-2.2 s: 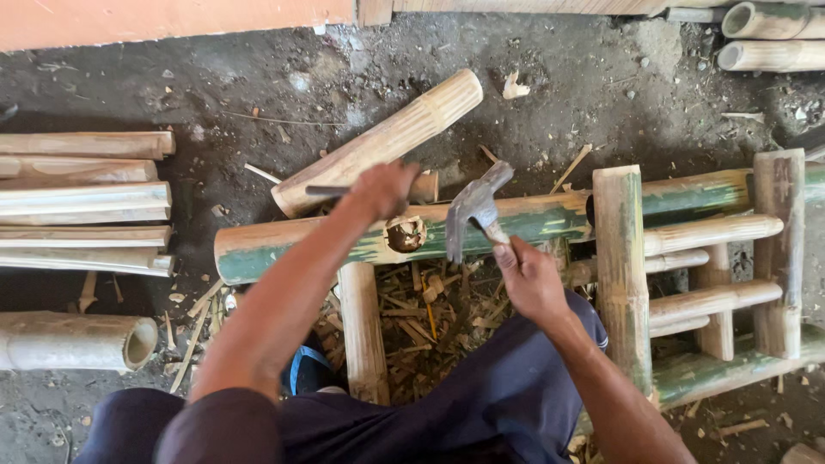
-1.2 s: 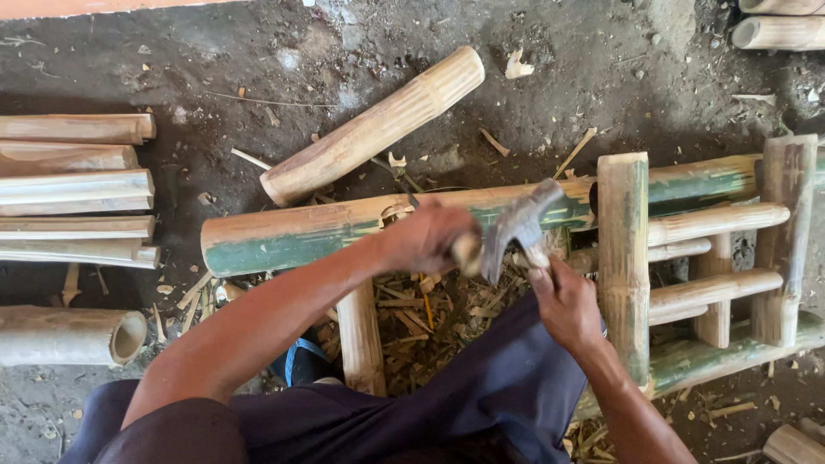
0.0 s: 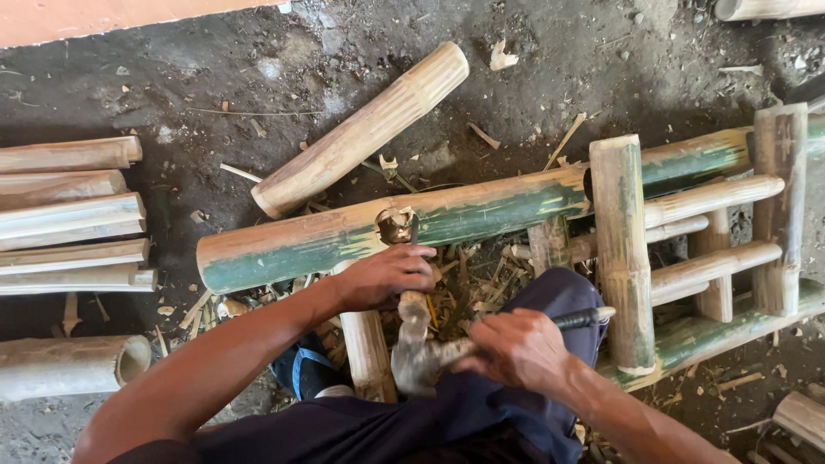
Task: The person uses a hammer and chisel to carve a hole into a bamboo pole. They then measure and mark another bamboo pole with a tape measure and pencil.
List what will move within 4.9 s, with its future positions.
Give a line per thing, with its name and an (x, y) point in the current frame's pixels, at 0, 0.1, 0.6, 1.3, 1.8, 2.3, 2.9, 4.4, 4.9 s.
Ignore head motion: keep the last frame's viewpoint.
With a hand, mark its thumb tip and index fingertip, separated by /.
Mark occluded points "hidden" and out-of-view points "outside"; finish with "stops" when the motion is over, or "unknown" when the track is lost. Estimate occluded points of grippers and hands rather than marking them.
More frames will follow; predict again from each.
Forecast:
claw hammer: (454, 351) (444, 320) (482, 393) (448, 302) (443, 308) (453, 340) (467, 342) (527, 249) (532, 250)
wooden-handled chisel: (412, 273) (410, 264) (427, 274) (404, 259) (409, 252) (426, 263) (421, 274) (447, 235) (449, 233)
left hand: (399, 293)/(428, 289) (416, 294)/(436, 280) (430, 297)/(453, 282) (414, 294)/(436, 266) (420, 289)/(424, 284) (433, 290)/(451, 279) (422, 299)/(441, 280) (463, 266)/(481, 239) (470, 257)/(482, 229)
right hand: (454, 365)/(486, 343) (452, 342)/(485, 330) (481, 400)/(487, 362) (456, 328)/(482, 314) (453, 324)/(476, 312) (463, 359)/(488, 343) (462, 357)/(484, 331) (524, 267)/(525, 280) (528, 263)/(516, 271)

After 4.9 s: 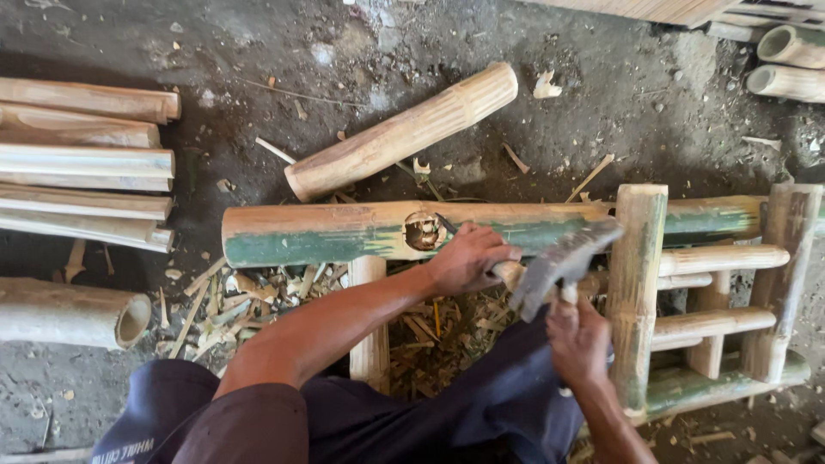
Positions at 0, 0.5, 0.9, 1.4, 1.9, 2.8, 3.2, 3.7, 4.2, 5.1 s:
claw hammer: (567, 284) (542, 243) (529, 242) (493, 255) (557, 280) (530, 273) (519, 261) (514, 266) (432, 246) (453, 225)
wooden-handled chisel: (485, 254) (474, 234) (474, 228) (444, 227) (451, 258) (376, 220) (366, 215) (368, 220) (397, 249) (414, 223)
left hand: (502, 281)/(519, 256) (508, 254)/(509, 233) (507, 243)/(506, 212) (457, 249)/(475, 226) (469, 289)/(480, 254) (399, 216)/(384, 203) (389, 214)/(372, 199) (391, 216)/(376, 203) (426, 242)/(422, 220) (446, 226)/(448, 207)
right hand: (563, 296)/(547, 301) (541, 273)/(533, 283) (536, 271)/(528, 267) (492, 274)/(485, 279) (560, 292)/(540, 302) (531, 294)/(512, 309) (518, 293)/(504, 303) (517, 298)/(497, 307) (444, 267)/(463, 265) (452, 233)/(470, 235)

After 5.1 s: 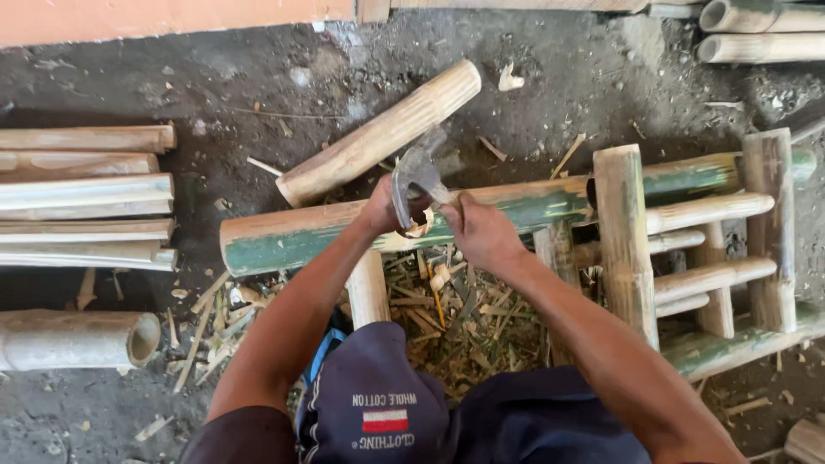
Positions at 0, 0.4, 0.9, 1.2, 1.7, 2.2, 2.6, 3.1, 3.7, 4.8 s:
claw hammer: (436, 191) (442, 192) (437, 213) (453, 193) (480, 221) (513, 221) (551, 188) (510, 162) (535, 155) (519, 198)
wooden-handled chisel: (401, 204) (410, 204) (403, 218) (407, 200) (410, 231) (464, 182) (445, 158) (447, 172) (437, 168) (440, 177)
left hand: (432, 204)/(432, 185) (435, 205)/(435, 188) (429, 207)/(429, 191) (428, 216)/(427, 194) (423, 239)/(423, 223) (484, 198)/(478, 169) (473, 172)/(465, 145) (470, 192)/(467, 155) (451, 180)/(450, 157) (460, 175)/(456, 152)
right hand: (435, 197)/(453, 201) (457, 188)/(461, 192) (448, 211)/(459, 218) (480, 199)/(464, 208) (485, 238)/(479, 247) (511, 244)/(501, 261) (549, 217)/(533, 233) (520, 188)/(519, 190) (512, 174)/(506, 180) (516, 217)/(508, 226)

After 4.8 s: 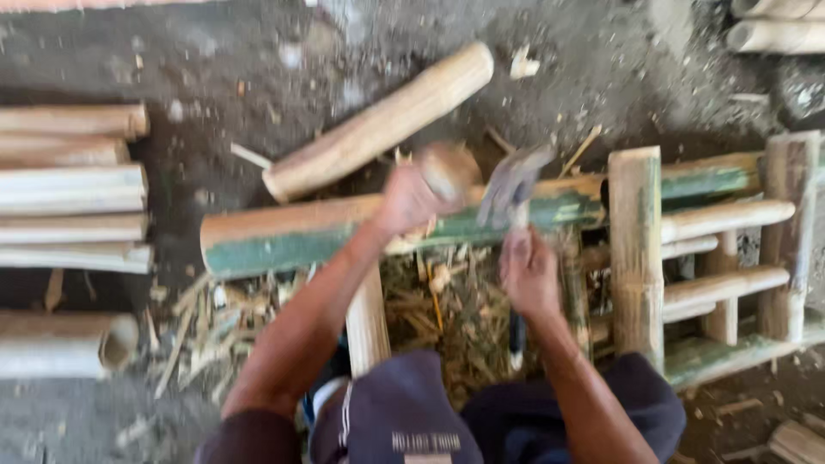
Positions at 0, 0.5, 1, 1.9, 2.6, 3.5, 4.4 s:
claw hammer: (518, 210) (494, 213) (396, 220) (448, 204) (469, 168) (415, 169) (393, 168)
wooden-handled chisel: (434, 184) (369, 213) (380, 231) (398, 217) (362, 195) hidden (370, 214)
left hand: (456, 184)/(452, 158) (388, 213)/(366, 192) (404, 220)/(386, 203) (427, 219)/(409, 198) (385, 196)/(370, 177) (464, 227)/(463, 220) (397, 220)/(388, 208)
right hand: (515, 232)/(506, 239) (496, 237)/(486, 250) (402, 230)/(420, 222) (457, 221)/(461, 229) (484, 213)/(479, 222) (429, 198)/(441, 202) (408, 201)/(426, 201)

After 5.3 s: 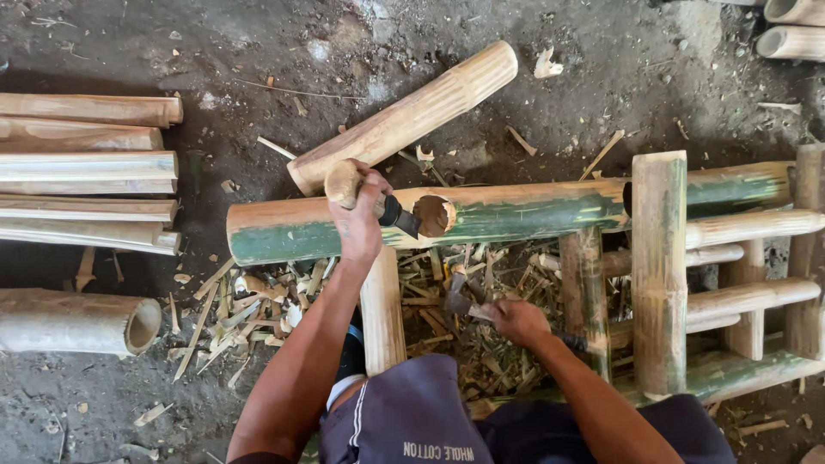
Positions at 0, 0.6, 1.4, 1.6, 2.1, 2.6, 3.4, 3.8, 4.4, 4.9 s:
claw hammer: (480, 312) (476, 295) (476, 295) (476, 295) (476, 295) (476, 295) (476, 295) (479, 301) (530, 280) (475, 289)
wooden-handled chisel: (374, 204) (342, 207) (363, 200) (361, 199) (348, 201) (349, 208) (350, 186) (399, 166) (431, 256) (437, 236)
pale bamboo chip: hidden hidden hidden hidden hidden hidden outside (562, 38) stops
left hand: (375, 179)/(366, 167) (324, 178)/(311, 173) (358, 173)/(346, 162) (358, 174)/(343, 164) (342, 178)/(329, 169) (342, 181)/(329, 171) (351, 176)/(342, 161) (415, 166)/(393, 135) (422, 273)/(455, 272) (448, 257)/(457, 248)
right hand: (485, 308)/(495, 308) (446, 252)/(452, 252) (428, 216)/(422, 213) (430, 220)/(420, 222) (426, 213)/(422, 217) (422, 209)/(419, 219) (472, 276)/(482, 272) (491, 310)/(491, 279) (526, 293)/(530, 292) (477, 312)/(497, 312)

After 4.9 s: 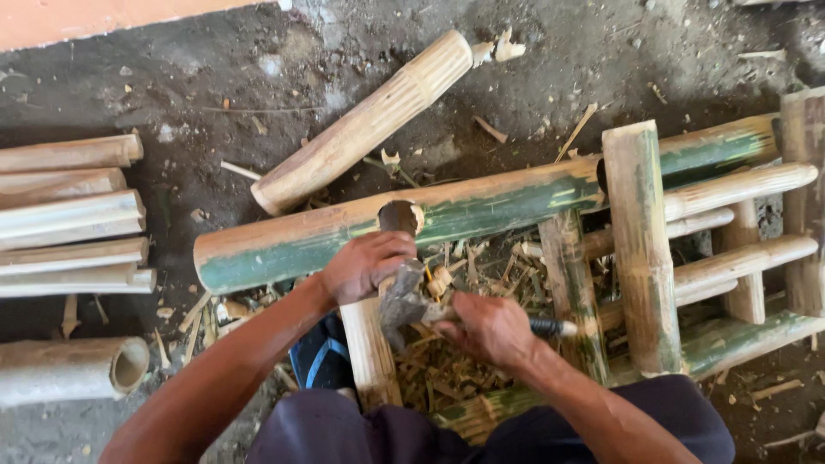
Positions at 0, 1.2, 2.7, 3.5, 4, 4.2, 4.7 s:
claw hammer: (432, 308) (465, 227) (496, 281) (440, 283) (460, 313) (442, 229) (466, 234)
wooden-handled chisel: (393, 255) (394, 198) (405, 256) (404, 242) (414, 232) (401, 226) (410, 225)
left hand: (406, 275)/(415, 265) (402, 217)/(410, 185) (398, 274)/(420, 251) (398, 256)/(422, 237) (407, 244)/(427, 218) (407, 235)/(422, 212) (419, 247)/(428, 210)
right hand: (440, 329)/(463, 326) (452, 238)/(453, 224) (499, 297)/(506, 305) (442, 310)/(468, 301) (441, 311)/(446, 278) (448, 247)/(464, 241) (473, 256)/(478, 261)

